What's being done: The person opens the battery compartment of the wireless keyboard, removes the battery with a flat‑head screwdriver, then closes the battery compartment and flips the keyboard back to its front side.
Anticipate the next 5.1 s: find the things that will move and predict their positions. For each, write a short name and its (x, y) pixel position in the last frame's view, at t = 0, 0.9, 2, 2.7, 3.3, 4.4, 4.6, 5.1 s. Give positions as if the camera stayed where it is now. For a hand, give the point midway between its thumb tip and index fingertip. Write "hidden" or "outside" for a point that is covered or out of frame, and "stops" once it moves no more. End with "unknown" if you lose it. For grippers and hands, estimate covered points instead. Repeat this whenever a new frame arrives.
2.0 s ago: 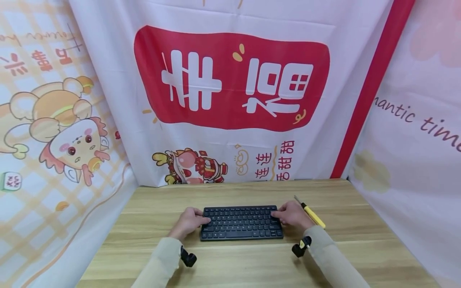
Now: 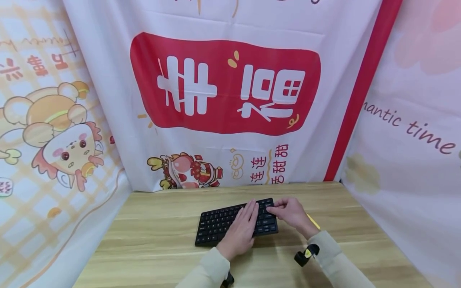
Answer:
black wireless keyboard: (235, 222) (222, 187) (236, 204) (241, 224) (242, 228) stops
left hand: (252, 218) (218, 175) (195, 199) (202, 224) (201, 229) (202, 219) (204, 217) (205, 216)
right hand: (266, 207) (255, 207) (266, 202) (273, 220) (271, 223) (266, 212) (262, 212) (259, 213)

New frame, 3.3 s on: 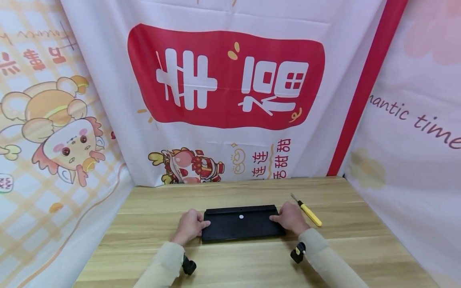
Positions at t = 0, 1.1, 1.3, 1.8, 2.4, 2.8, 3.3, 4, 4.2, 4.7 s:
left hand: (202, 224) (203, 214) (205, 212) stops
right hand: (273, 219) (267, 208) (263, 208) (261, 209) (261, 210) (261, 209) (261, 208) (262, 208) (262, 208) (263, 201)

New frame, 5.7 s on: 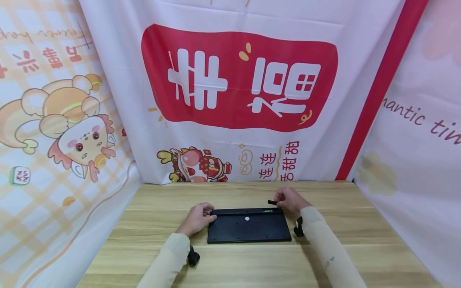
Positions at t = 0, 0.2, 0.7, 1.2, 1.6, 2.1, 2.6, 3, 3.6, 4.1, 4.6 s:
yellow-handled screwdriver: (316, 215) (316, 215) (316, 215) (316, 215) (316, 215) (315, 215) (315, 214) (313, 213) (313, 207) (300, 213) (294, 212)
right hand: (273, 203) (273, 203) (284, 196) (306, 202) (312, 213) (310, 218) (308, 216) (309, 214) (306, 208) (297, 212) (290, 211)

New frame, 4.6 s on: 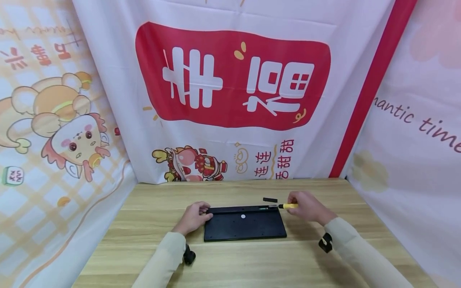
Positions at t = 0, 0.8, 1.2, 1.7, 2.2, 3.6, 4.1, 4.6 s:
yellow-handled screwdriver: (289, 206) (280, 201) (276, 199) (273, 199) (278, 200) (290, 205) (300, 199) (311, 200)
right hand: (285, 208) (277, 203) (276, 201) (272, 198) (276, 199) (284, 205) (295, 201) (306, 203)

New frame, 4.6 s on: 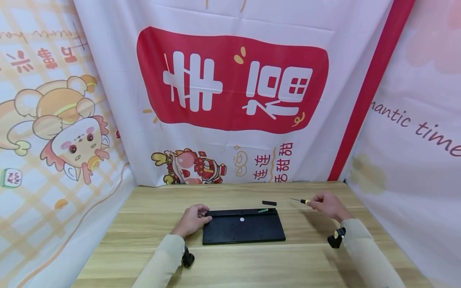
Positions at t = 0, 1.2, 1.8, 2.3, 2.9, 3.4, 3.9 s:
yellow-handled screwdriver: (310, 202) (306, 212) (306, 214) (310, 217) stops
right hand: (305, 205) (303, 215) (303, 216) (300, 210) (273, 206) (263, 210) (262, 211)

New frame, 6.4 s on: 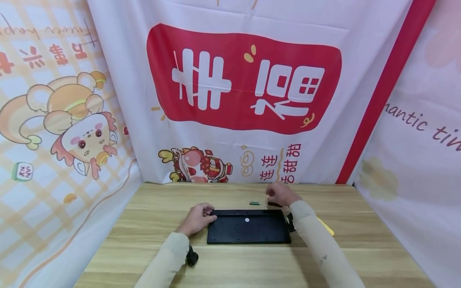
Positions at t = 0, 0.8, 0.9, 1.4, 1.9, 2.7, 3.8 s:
small black battery cover: (274, 204) (274, 204) (274, 204) (274, 205) (273, 204) (270, 211) (268, 213)
right hand: (263, 197) (274, 203) (274, 204) (274, 206) (272, 204) (270, 209) (268, 213)

